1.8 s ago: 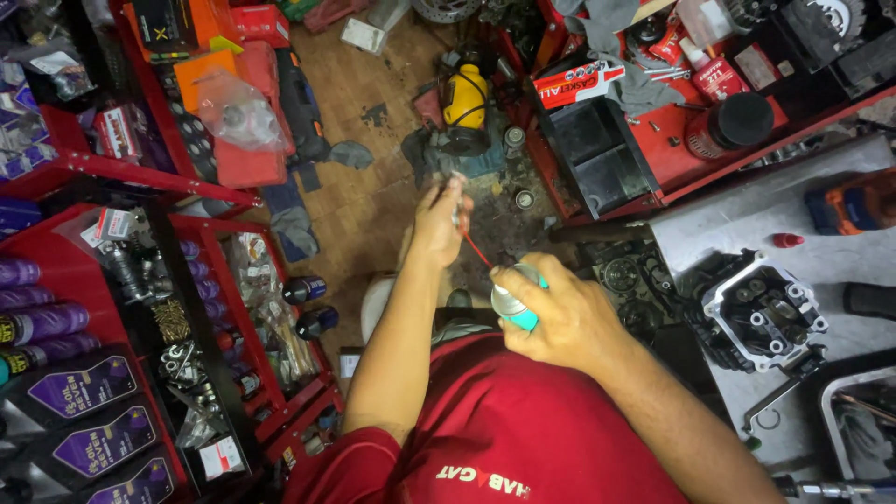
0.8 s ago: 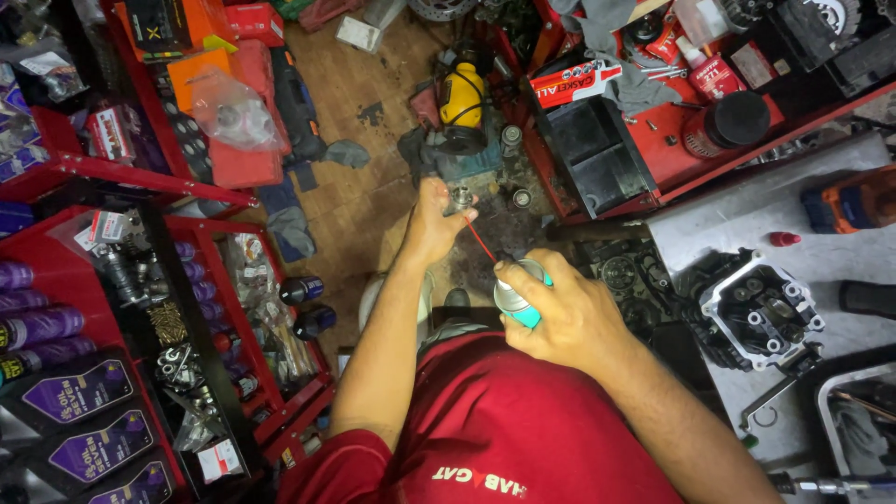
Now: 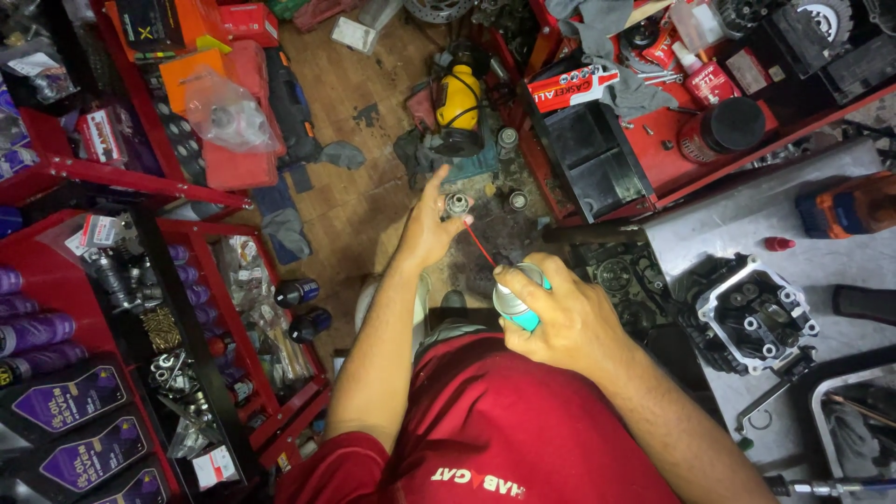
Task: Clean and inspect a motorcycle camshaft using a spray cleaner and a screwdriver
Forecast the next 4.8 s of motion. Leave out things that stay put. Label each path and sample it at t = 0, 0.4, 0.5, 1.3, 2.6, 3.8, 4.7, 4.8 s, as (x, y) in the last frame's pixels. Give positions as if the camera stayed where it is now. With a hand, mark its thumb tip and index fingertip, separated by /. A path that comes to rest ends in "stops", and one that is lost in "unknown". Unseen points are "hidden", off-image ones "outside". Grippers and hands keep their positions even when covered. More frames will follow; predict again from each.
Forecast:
metal camshaft: (458, 204) (456, 203) (458, 201) (458, 199) (461, 209) (441, 225) (557, 310) (575, 311)
teal spray cleaner can with red straw: (519, 295) (519, 296) (519, 296) (524, 291) (530, 297) (700, 173) stops
left hand: (471, 221)/(446, 171) (472, 216)/(454, 181) (471, 215)/(452, 189) (472, 214)/(461, 172) (456, 183)/(461, 194) (455, 241)/(429, 221) (554, 322)/(563, 285) (575, 333)/(585, 296)
right hand: (511, 318)/(501, 275) (510, 318)/(500, 277) (510, 317)/(501, 277) (514, 312)/(507, 269) (521, 322)/(515, 274) (706, 190)/(809, 151) (716, 499)/(734, 461) (716, 496)/(734, 460)

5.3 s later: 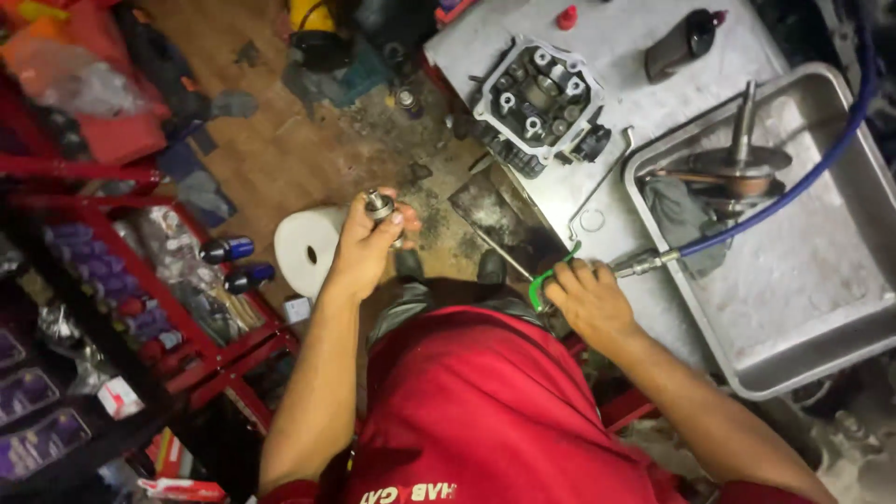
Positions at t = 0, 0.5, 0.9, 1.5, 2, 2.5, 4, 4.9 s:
metal camshaft: (379, 207) (357, 231) (344, 226) (305, 213) (320, 210) (296, 208) (325, 214) (307, 217)
green air blow gun with blue hose: (546, 286) (536, 339) outside (369, 404) (362, 364) (369, 364) (375, 343) (385, 350)
left hand: (399, 217)/(391, 196) (384, 241)/(365, 218) (368, 232)/(351, 208) (325, 216)/(300, 187) (336, 216)/(315, 187) (322, 212)/(301, 184) (288, 187)/(330, 178) (272, 191)/(312, 185)
right hand: (558, 296)/(551, 287) (555, 328)/(526, 304) (536, 497)/(510, 414) (396, 377)/(394, 332) (395, 347)/(377, 310) (388, 344)/(385, 302) (392, 337)/(388, 291) (405, 344)/(402, 300)

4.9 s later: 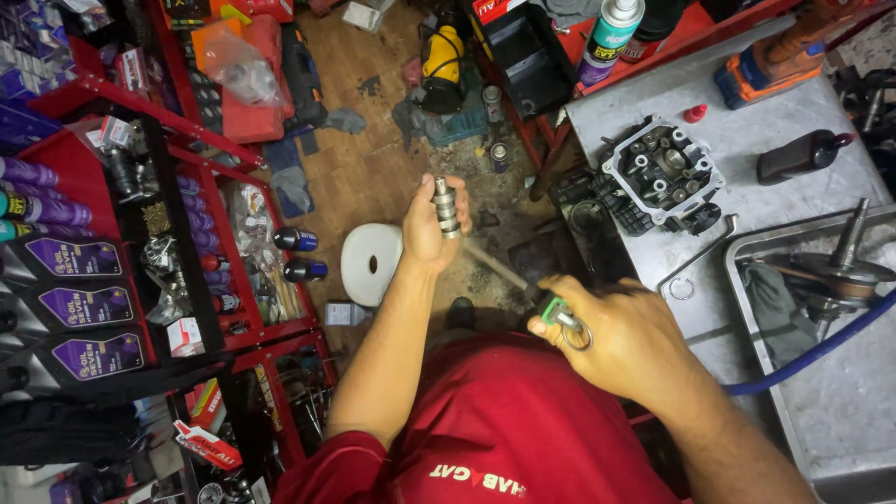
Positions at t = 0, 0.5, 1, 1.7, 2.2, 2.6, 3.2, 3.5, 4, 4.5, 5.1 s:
metal camshaft: (445, 207) (444, 192) (444, 202) (458, 198) (458, 202) (459, 202) (466, 204) stops
green air blow gun with blue hose: (552, 308) (572, 301) (570, 325) (553, 323) (565, 321) (565, 323) (568, 322) stops
left hand: (426, 178)/(459, 182) (461, 210)/(440, 171) (453, 211)/(426, 170) (457, 213)/(428, 153) (456, 217)/(439, 161) (458, 218)/(444, 163) (459, 219)/(454, 166) stops
right hand: (539, 323)/(546, 284) (554, 315)/(562, 275) (553, 337)/(561, 288) (535, 332)/(547, 284) (543, 332)/(557, 282) (542, 334)/(557, 284) (545, 334)/(559, 284) stops

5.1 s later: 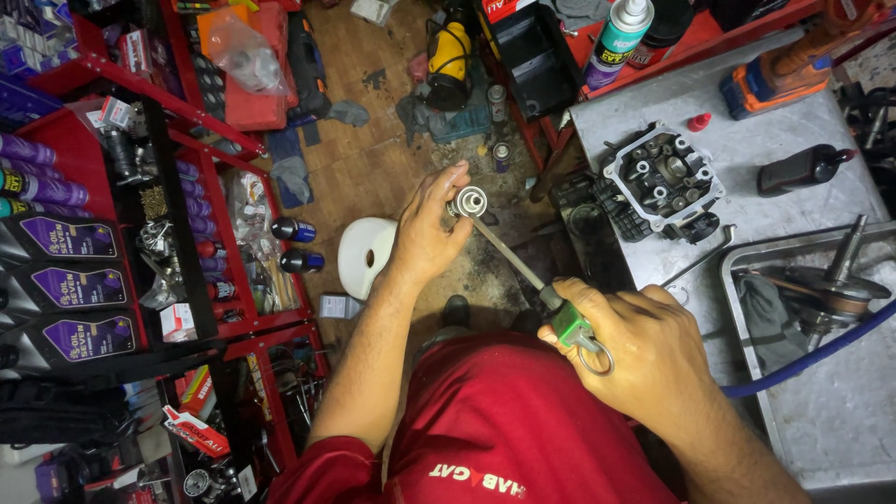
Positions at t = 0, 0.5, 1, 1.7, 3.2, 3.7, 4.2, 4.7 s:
metal camshaft: (468, 203) (469, 204) (462, 197) (434, 202) (467, 222) stops
green air blow gun with blue hose: (567, 323) (569, 325) (589, 305) (594, 313) (587, 340) (580, 352) (563, 338) (560, 332)
left hand: (462, 217)/(462, 165) (461, 218)/(462, 166) (465, 213)/(423, 158) (443, 217)/(426, 189) (475, 228)/(474, 207) (464, 232)/(465, 198) (457, 237)/(464, 194) (457, 238)/(469, 192)
right hand: (544, 332)/(561, 286) (545, 334)/(562, 287) (573, 317)/(577, 271) (574, 324)/(580, 277) (567, 349)/(568, 301) (557, 360)/(562, 309) (541, 350)/(548, 297) (539, 346)/(548, 294)

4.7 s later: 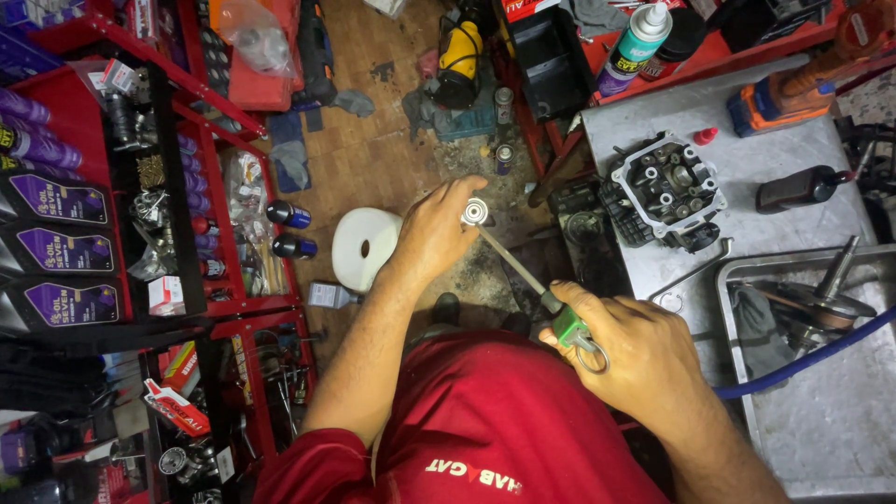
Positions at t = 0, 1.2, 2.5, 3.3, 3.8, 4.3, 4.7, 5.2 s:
metal camshaft: (473, 213) (476, 217) (469, 213) (374, 272) (416, 271) (457, 270) (490, 270) (416, 307)
green air blow gun with blue hose: (567, 323) (567, 322) (587, 331) (632, 351) (669, 403) (757, 438) (776, 437) hidden
left hand: (466, 227)/(482, 182) (467, 232)/(486, 187) (476, 231)/(474, 181) (438, 262)/(419, 182) unknown
right hand: (545, 336)/(558, 285) (547, 335)/(558, 285) (567, 343)/(575, 281) (640, 371)/(636, 317) (687, 407)/(679, 370) (762, 441)/(783, 409) (790, 478)/(805, 409) (664, 331)/(663, 305)

